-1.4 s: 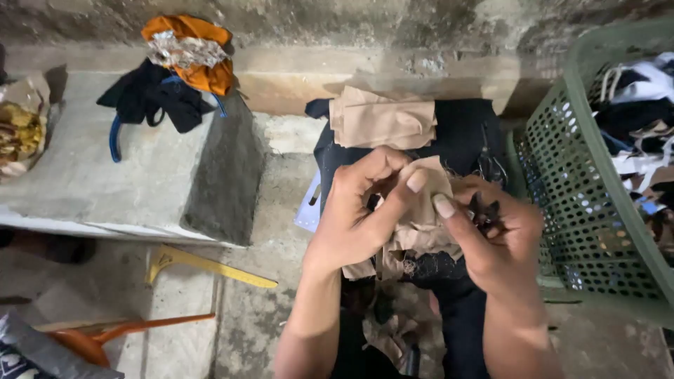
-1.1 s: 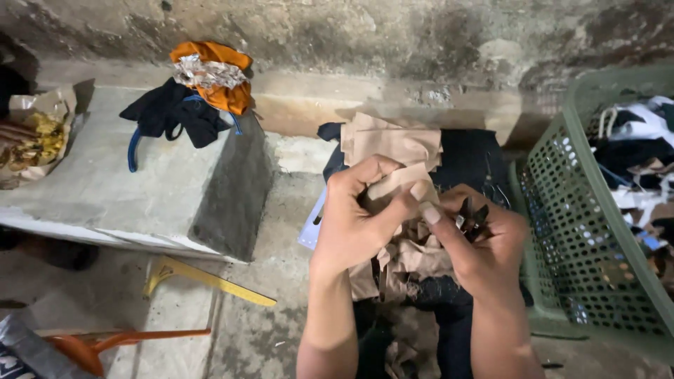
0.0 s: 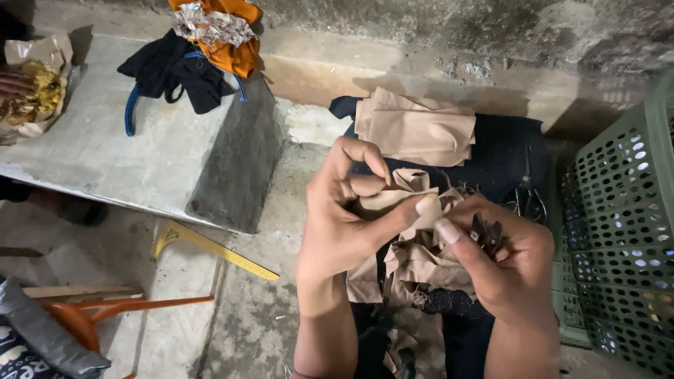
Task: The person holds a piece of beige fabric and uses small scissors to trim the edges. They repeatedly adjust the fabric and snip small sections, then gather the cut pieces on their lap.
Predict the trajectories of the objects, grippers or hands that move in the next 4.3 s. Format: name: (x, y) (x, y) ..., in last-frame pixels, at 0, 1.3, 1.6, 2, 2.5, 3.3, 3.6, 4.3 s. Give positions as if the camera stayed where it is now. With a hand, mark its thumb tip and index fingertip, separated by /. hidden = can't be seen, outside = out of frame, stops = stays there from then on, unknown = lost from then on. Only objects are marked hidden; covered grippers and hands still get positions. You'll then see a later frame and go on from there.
beige fabric piece: (405, 206) (414, 193) (421, 195) (427, 196) (443, 194) (455, 194) stops
small black thread snips: (484, 236) (499, 215) (502, 218) (514, 220) (523, 218) (542, 222) stops
left hand: (427, 197)/(384, 180) (439, 201)/(436, 174) (446, 205)/(442, 176) (449, 204)/(447, 177) (461, 203)/(468, 174) (466, 199)/(470, 169) (467, 201)/(469, 170) (470, 199)/(483, 178)
right hand: (444, 226)/(440, 234) (458, 205)/(446, 206) (460, 206)/(452, 211) (473, 206)/(463, 213) (483, 206)/(473, 208) (499, 206)/(491, 213) stops

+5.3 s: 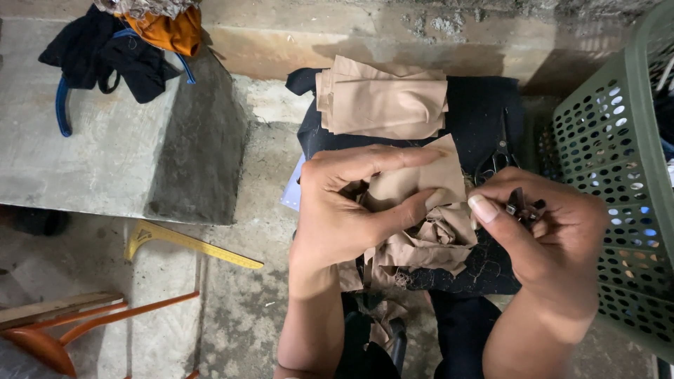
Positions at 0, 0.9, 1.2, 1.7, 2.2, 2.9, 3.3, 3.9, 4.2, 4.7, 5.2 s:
beige fabric piece: (423, 177) (433, 184) (433, 189) (438, 191) (438, 191) (450, 202) stops
small black thread snips: (523, 208) (527, 203) (533, 200) (543, 199) (545, 195) (549, 191) (548, 189) (543, 192) (546, 189) (530, 190) (536, 190)
left hand: (434, 193)/(430, 155) (449, 194)/(447, 166) (453, 193)/(460, 180) (457, 195)/(459, 181) (462, 192)/(467, 186) (461, 185)/(467, 170) (457, 186)/(461, 166) stops
right hand: (477, 199)/(469, 211) (481, 194)/(476, 198) (487, 190)/(482, 195) (489, 184)/(481, 192) (495, 184)/(486, 187) (500, 184)/(494, 184) (503, 181)/(495, 179) (489, 179)/(484, 181) (497, 178)/(489, 181) (485, 181)/(479, 186) (486, 177)/(482, 188)

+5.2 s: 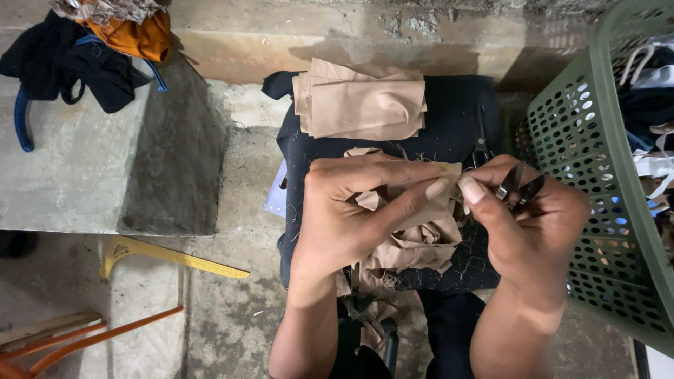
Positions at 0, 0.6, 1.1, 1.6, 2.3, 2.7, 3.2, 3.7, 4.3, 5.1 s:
beige fabric piece: (433, 204) (427, 196) (428, 198) (418, 187) (419, 165) stops
small black thread snips: (516, 191) (507, 188) (506, 192) (510, 191) (480, 186) (462, 172) (462, 169) stops
left hand: (440, 189)/(444, 170) (434, 180)/(437, 165) (438, 184)/(442, 164) (429, 172)/(428, 149) (433, 186)/(412, 126) (437, 182)/(412, 122) (438, 185)/(414, 121) (438, 183)/(415, 123) (440, 186)/(416, 123) (443, 184)/(420, 124)
right hand: (467, 180)/(464, 191) (464, 184)/(458, 189) (460, 184)/(455, 190) (465, 186)/(461, 192) (503, 178)/(457, 156) (466, 182)/(451, 171) (466, 178)/(459, 155) (466, 177)/(458, 154) (466, 176)/(458, 158) (468, 174)/(460, 169)

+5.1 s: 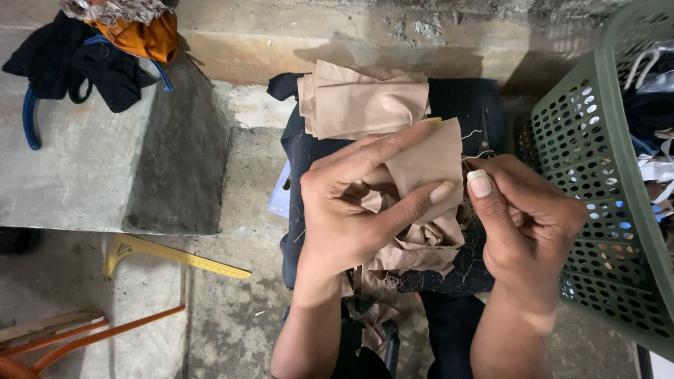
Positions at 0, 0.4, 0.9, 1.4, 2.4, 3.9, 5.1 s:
right hand: (472, 177)/(464, 171) (475, 177)/(464, 165) (472, 180)/(458, 169) (472, 178)/(462, 168) (470, 180)/(462, 164) (470, 174)/(467, 159) (482, 171)/(477, 152)

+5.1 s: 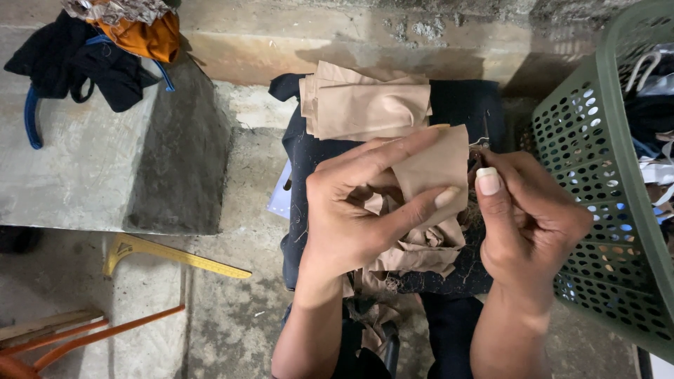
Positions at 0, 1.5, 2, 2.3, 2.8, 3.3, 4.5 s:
beige fabric piece: (435, 173) (442, 202) stops
small black thread snips: (477, 165) (509, 187) (477, 181) stops
left hand: (447, 194)/(432, 135) (446, 187)/(444, 163) (443, 180)/(434, 151) stops
right hand: (484, 172)/(479, 154) (549, 200)/(493, 156) (489, 181)/(500, 229) (485, 179)/(469, 206) (483, 179)/(496, 228) (486, 179)/(471, 201) (484, 176)/(469, 183)

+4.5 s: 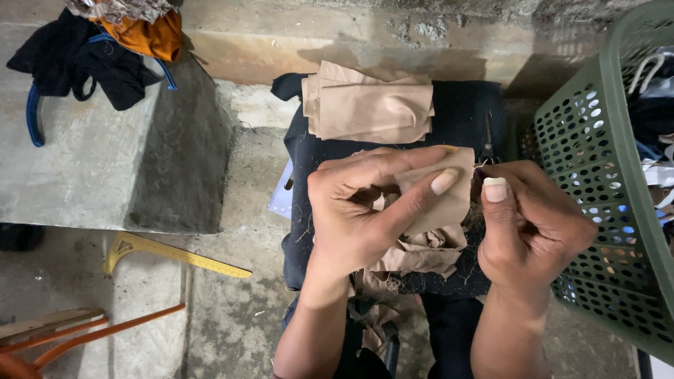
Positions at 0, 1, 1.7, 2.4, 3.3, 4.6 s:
beige fabric piece: (444, 198) (444, 195) (445, 195) (446, 196) (447, 196) (451, 174)
small black thread snips: (478, 181) (479, 176) (479, 177) (479, 176) (494, 183) (519, 194)
left hand: (449, 182)/(442, 150) (446, 180)/(442, 150) (449, 180)/(444, 148) (451, 180)/(443, 149) (449, 181)/(444, 155) (447, 185)/(403, 89)
right hand: (489, 178)/(474, 185) (489, 174)/(484, 165) (489, 175)/(482, 167) (488, 175)/(481, 167) (514, 181)/(489, 171) (475, 174)/(473, 171)

